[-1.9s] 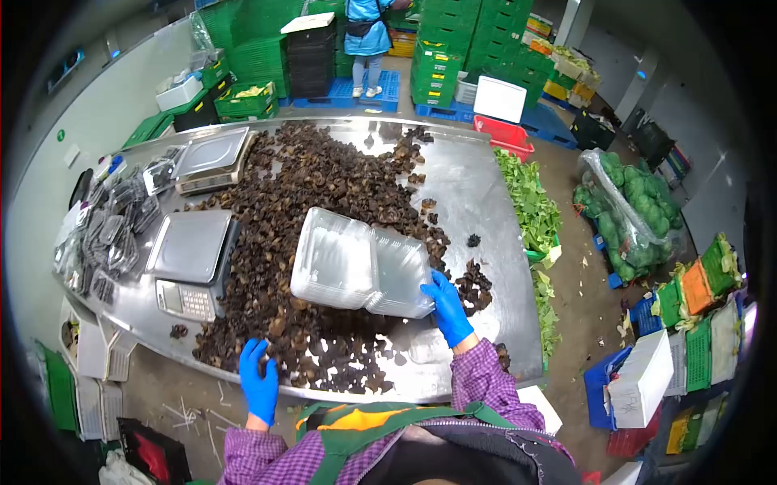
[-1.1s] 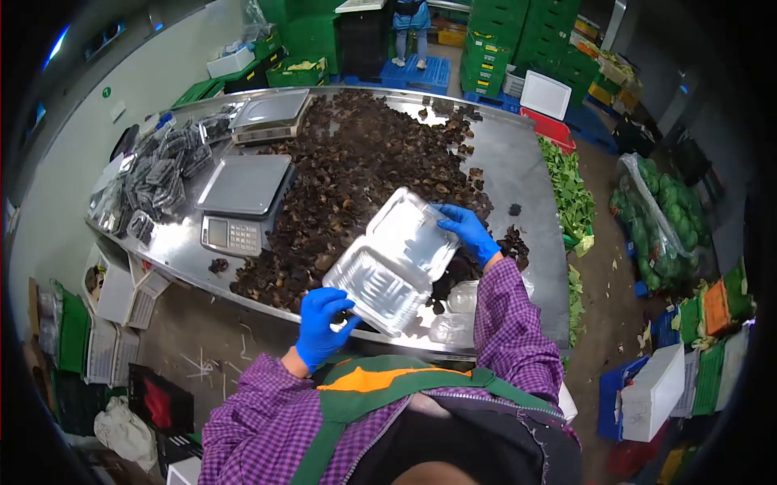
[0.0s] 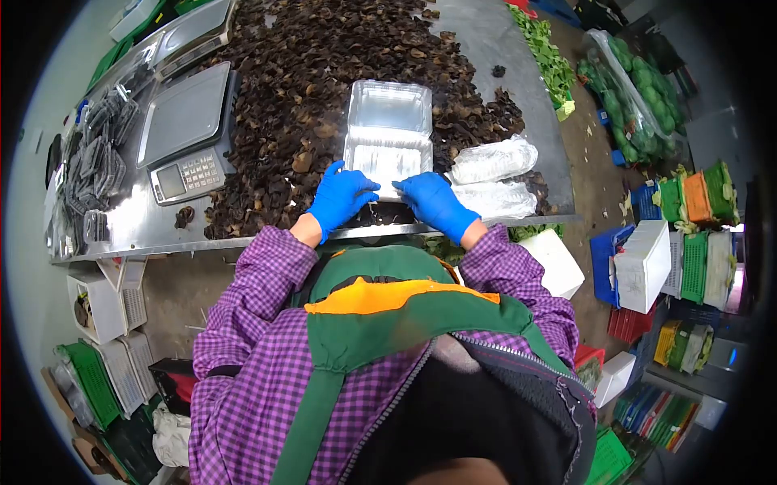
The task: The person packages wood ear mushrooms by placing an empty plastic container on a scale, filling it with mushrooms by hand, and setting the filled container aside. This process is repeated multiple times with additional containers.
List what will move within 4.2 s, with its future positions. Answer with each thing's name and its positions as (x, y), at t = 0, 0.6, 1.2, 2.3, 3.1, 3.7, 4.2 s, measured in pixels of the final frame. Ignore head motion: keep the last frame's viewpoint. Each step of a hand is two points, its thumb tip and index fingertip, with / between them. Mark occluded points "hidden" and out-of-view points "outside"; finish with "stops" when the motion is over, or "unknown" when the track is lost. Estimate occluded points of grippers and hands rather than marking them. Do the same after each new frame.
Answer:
stack of clear plastic clamshell containers: (388, 138) (394, 140) (390, 140) (396, 145) (393, 144) (405, 157) (393, 158)
stack of clear plastic clamshell containers: hidden hidden (384, 98) (383, 93) (375, 111) (404, 107) (399, 108)
left hand: (373, 199)/(374, 189) (377, 178)/(386, 164) (369, 172)/(392, 162) (379, 150)/(399, 124) (387, 174)/(400, 158) (390, 156)/(405, 143) (356, 140)/(390, 128)
right hand: (406, 196)/(396, 186) (413, 198)/(402, 185) (418, 192)/(409, 186) (422, 185)/(415, 174) (415, 174)/(412, 166) (430, 151)/(435, 141) (420, 197)/(401, 180)

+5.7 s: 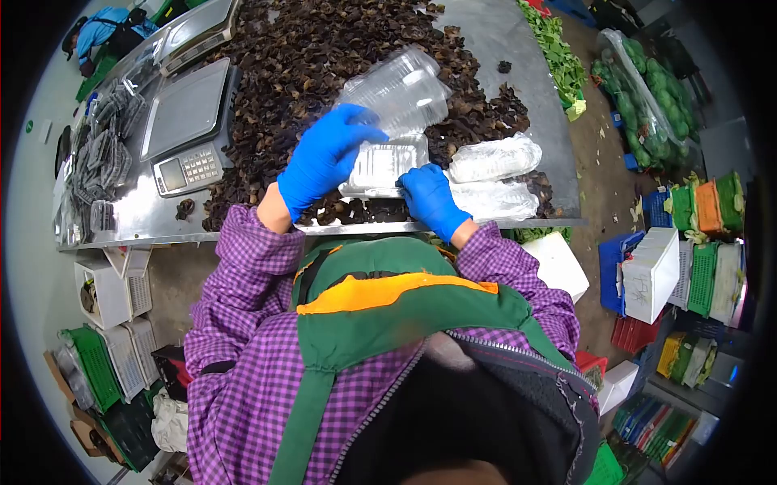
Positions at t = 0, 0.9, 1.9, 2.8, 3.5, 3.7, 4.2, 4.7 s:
stack of clear plastic clamshell containers: (386, 152) (394, 155) (394, 155) (394, 155) (398, 161) (396, 158) (405, 151) (405, 151)
stack of clear plastic clamshell containers: (392, 97) (380, 80) (409, 81) (301, 108) (272, 120) (279, 119) (307, 117) (320, 117)
left hand: (353, 144)/(380, 134) (358, 129)/(368, 108) (380, 118)/(394, 98) (244, 112)/(235, 89) (204, 137)/(199, 117) (212, 137)/(207, 116) (262, 127)/(261, 105) (271, 128)/(271, 107)
right hand: (406, 191)/(402, 186) (440, 142)/(443, 120) (435, 155)/(436, 145) (434, 185)/(427, 165) (421, 224)/(412, 218) (419, 218)/(412, 202) (424, 164)/(379, 136) (413, 172)/(383, 154)

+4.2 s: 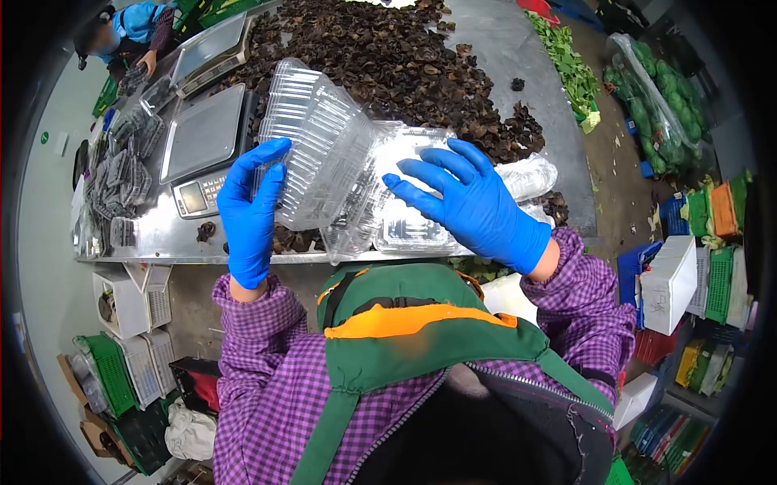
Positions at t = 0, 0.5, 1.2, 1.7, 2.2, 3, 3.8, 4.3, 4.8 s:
stack of clear plastic clamshell containers: (322, 158) (335, 157) (361, 165) (363, 160) (289, 178) (253, 198) (402, 267) (398, 251) (369, 151)
left hand: (279, 168)/(277, 146) (288, 169)/(287, 148) (334, 184)/(337, 154) (375, 248)/(358, 139) (210, 196)/(209, 156) (181, 239)/(172, 197) (341, 350)/(367, 289) (362, 285)/(346, 202) (293, 134)/(311, 114)
right hand: (437, 202)/(392, 178) (428, 208)/(398, 192) (420, 236)/(404, 218) (378, 203)/(378, 182) (447, 185)/(442, 163) (464, 221)/(464, 206) (443, 252)/(426, 247) (433, 249)/(412, 242) (425, 215)/(437, 134)

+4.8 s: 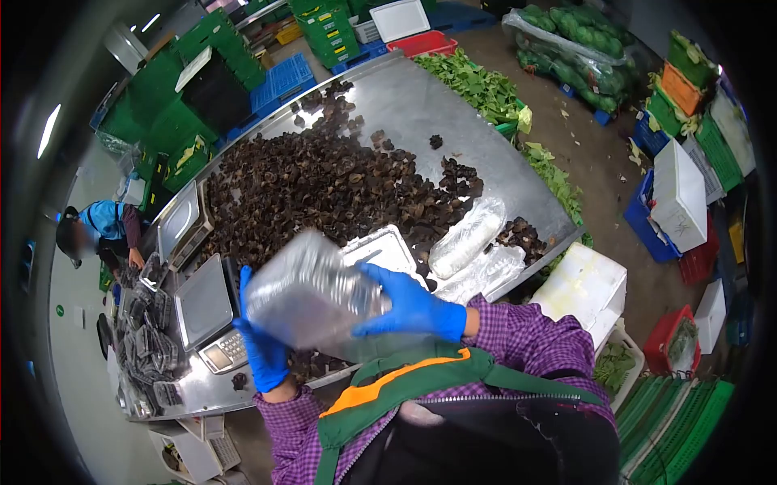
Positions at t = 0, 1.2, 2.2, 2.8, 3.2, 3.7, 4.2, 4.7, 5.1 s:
stack of clear plastic clamshell containers: (382, 255) (375, 273) (386, 278) (356, 292) (375, 281) (373, 301) stops
stack of clear plastic clamshell containers: (313, 295) (391, 93) (385, 103) stops
single clear plastic clamshell container: hidden hidden hidden hidden (331, 216) (253, 339) (211, 318) (206, 299) (206, 299)
left hand: (249, 313)/(262, 284) (345, 309)/(342, 307) (359, 316)/(355, 306) (307, 323)/(313, 308) (338, 324)/(342, 310) (222, 355)/(223, 346) (180, 326)/(181, 321) (204, 354)/(198, 357) (247, 382)/(233, 383)
right hand: (357, 335)/(349, 264) (413, 124)/(405, 108) (409, 332)/(403, 329) (352, 323)/(348, 316) (313, 257)/(312, 260) (257, 289)/(254, 288) (287, 273)/(284, 274) (276, 257)/(277, 254) (451, 211)/(454, 207)

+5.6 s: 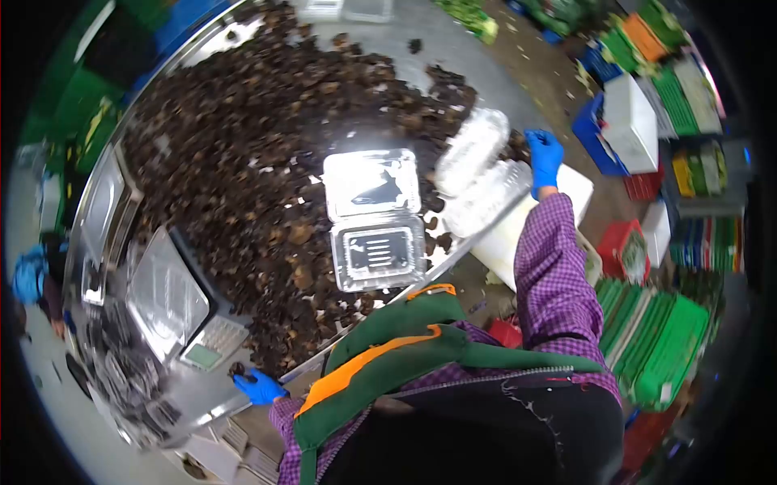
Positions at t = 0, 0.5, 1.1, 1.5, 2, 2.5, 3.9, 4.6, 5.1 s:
handful of wood ear mushrooms: hidden hidden (237, 158) (242, 154) (144, 277) (165, 304) stops
left hand: (251, 370)/(234, 374) (252, 373)/(239, 374) (253, 371)/(238, 373) (251, 375)/(236, 376) (186, 358)/(165, 352) (166, 353)/(159, 346) (169, 375)/(163, 369) (166, 361)/(154, 354) (148, 341)/(146, 334)
right hand: (528, 133)/(530, 132) (415, 81)/(420, 78) (242, 177)/(227, 154) (237, 164)/(231, 150) (148, 299)/(141, 278) (139, 308)/(129, 279) (153, 306)/(145, 294) (227, 282)/(225, 264) (175, 305)/(160, 288)

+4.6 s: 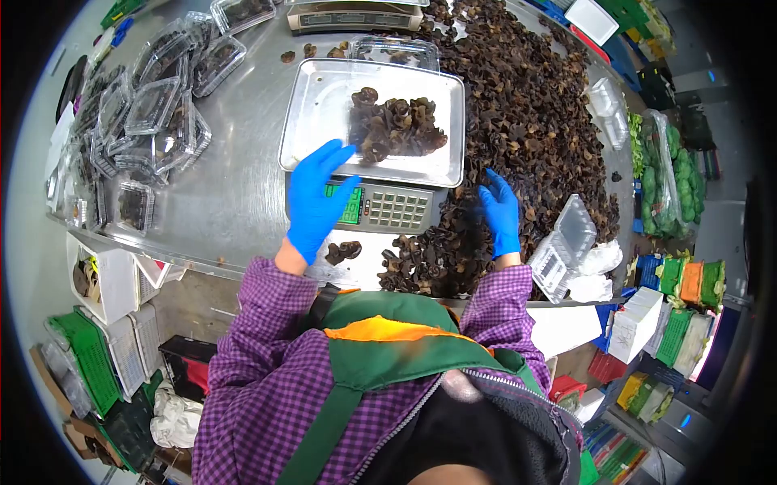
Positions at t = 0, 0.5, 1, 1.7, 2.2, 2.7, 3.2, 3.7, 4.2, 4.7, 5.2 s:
single clear plastic clamshell container: (393, 114) (393, 113) (392, 111) (392, 111) (392, 111) (392, 111) (392, 111) (392, 111) (393, 107) (392, 136) (396, 124)
wood ear mushroom piece: hidden hidden (447, 130) (427, 169) (431, 173) (450, 157) hidden hidden hidden hidden hidden
wood ear mushroom piece: hidden hidden hidden (329, 133) (329, 133) (331, 134) (331, 127) (434, 136) stops
left hand: (348, 173)/(347, 149) (355, 130)/(358, 121) (352, 115)/(346, 96) (412, 192)/(413, 156) (354, 166)/(357, 146) (328, 151)/(325, 122) (319, 130)/(320, 115) (396, 109)/(393, 95) (355, 68)/(349, 59) (353, 164)/(336, 122) (321, 152)/(314, 129)
right hand: (483, 187)/(487, 173) (447, 150)/(457, 122) (460, 149)/(461, 136) (429, 190)/(430, 179) (446, 187)/(447, 177) (469, 170)/(470, 160) (489, 172)/(497, 158) (453, 165)/(455, 149) (454, 159)/(460, 143) (444, 155)/(440, 154) (516, 205)/(522, 191)

